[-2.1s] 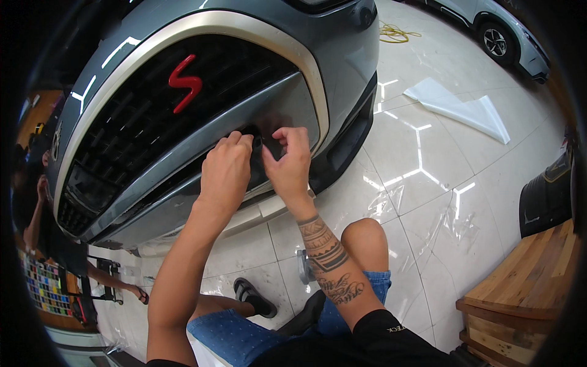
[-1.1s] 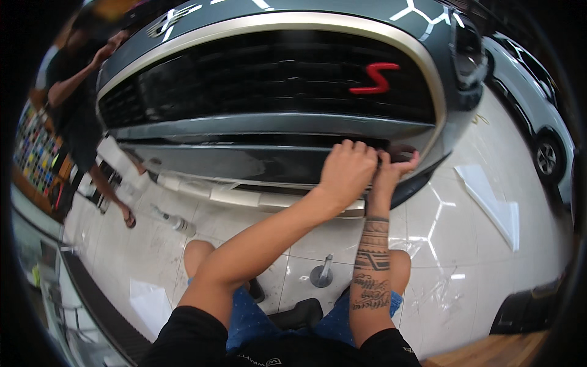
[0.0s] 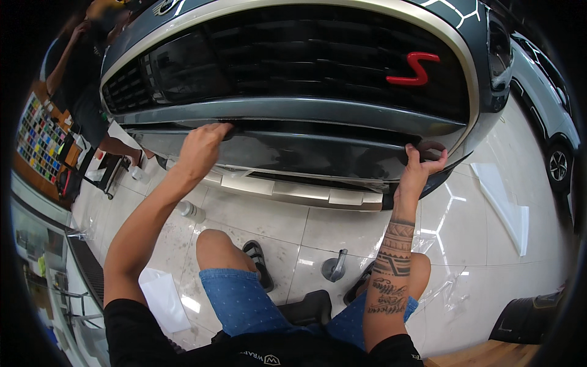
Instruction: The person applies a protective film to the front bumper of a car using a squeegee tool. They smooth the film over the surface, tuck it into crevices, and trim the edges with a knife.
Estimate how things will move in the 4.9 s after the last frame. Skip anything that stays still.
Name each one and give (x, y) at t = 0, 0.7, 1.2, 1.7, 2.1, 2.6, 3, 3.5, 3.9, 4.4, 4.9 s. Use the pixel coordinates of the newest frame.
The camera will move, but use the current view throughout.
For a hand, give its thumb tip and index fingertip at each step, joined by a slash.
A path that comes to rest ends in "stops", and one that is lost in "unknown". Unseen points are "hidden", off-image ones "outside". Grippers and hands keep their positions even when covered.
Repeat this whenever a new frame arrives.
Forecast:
small black squeegee: (227, 134) (257, 154) (283, 172) (251, 186) (255, 186) (260, 186) (261, 186) (260, 186) stops
slim metal utility knife: hidden hidden hidden hidden (208, 145) (188, 120) (193, 125) (194, 125) (197, 125) (211, 125) (219, 125)
left hand: (214, 139)/(229, 125) (197, 162)/(207, 139) (287, 178)/(285, 165) (250, 193)/(253, 185) (257, 197)/(262, 191) (256, 196)/(261, 191) (258, 197)/(263, 191) (257, 197)/(262, 191) stops
right hand: (410, 145)/(442, 149) (413, 145)/(444, 149) outside (313, 348)/(312, 338) (221, 157)/(222, 155) (194, 121)/(201, 117) (211, 125)/(204, 121) (209, 124)/(207, 121) (213, 123)/(215, 122) (228, 126)/(225, 121) (236, 125)/(235, 122)

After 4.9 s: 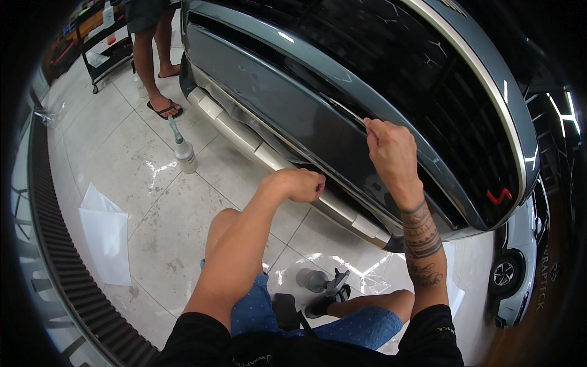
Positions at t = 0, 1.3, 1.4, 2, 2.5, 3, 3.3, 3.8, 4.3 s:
small black squeegee: (318, 188) (313, 188) (313, 187) (310, 185) (336, 128) (358, 106) (361, 104) (327, 84) (132, 37)
slim metal utility knife: (349, 113) (389, 148) (392, 150) (409, 169) (427, 186) (401, 248) (406, 250) (410, 252) (401, 256)
left hand: (314, 197)/(313, 193) (309, 195)/(309, 192) (309, 196)/(309, 193) (309, 195)/(309, 192) (344, 148)/(351, 143) (356, 134)/(368, 136) (354, 132)/(358, 132) (325, 105)/(338, 104) (128, 20)/(128, 28)
right hand: (371, 130)/(370, 125) (406, 165)/(405, 162) (408, 167)/(407, 165) (423, 188)/(421, 179) (438, 200)/(437, 192) (397, 255)/(395, 257) (403, 257)/(400, 260) (406, 256)/(403, 259) (402, 259)/(396, 264)

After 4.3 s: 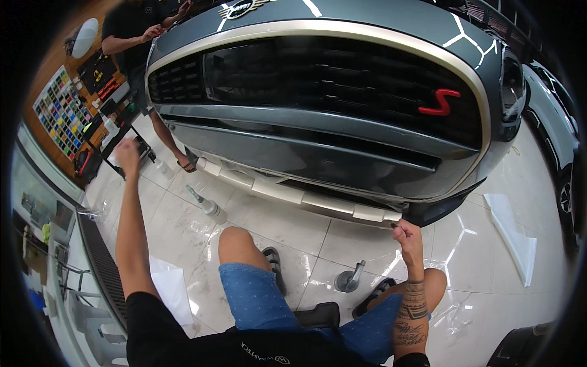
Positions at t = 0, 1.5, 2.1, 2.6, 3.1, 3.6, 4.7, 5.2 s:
small black squeegee: (139, 147) (201, 147) (293, 283) outside (282, 226) (261, 225) (241, 216) (224, 193)
slim metal utility knife: (393, 226) (366, 220) (296, 270) (427, 330) hidden hidden hidden hidden
black rolling stool: (317, 317) (317, 317) (317, 317) (317, 317) (306, 319) (302, 329) (200, 273) (200, 273)
left hand: (131, 138)/(134, 142) (208, 150)/(207, 135) (290, 259)/(306, 262) outside (292, 235)/(295, 239) (262, 232)/(261, 233) (241, 208)/(250, 196) (193, 146)/(192, 137)
right hand: (391, 229)/(396, 237) (372, 227)/(375, 234) (313, 283)/(311, 276) (470, 339)/(461, 342) (290, 295)/(298, 284) (278, 319)/(292, 319) (234, 206)/(240, 207) (218, 204)/(221, 193)

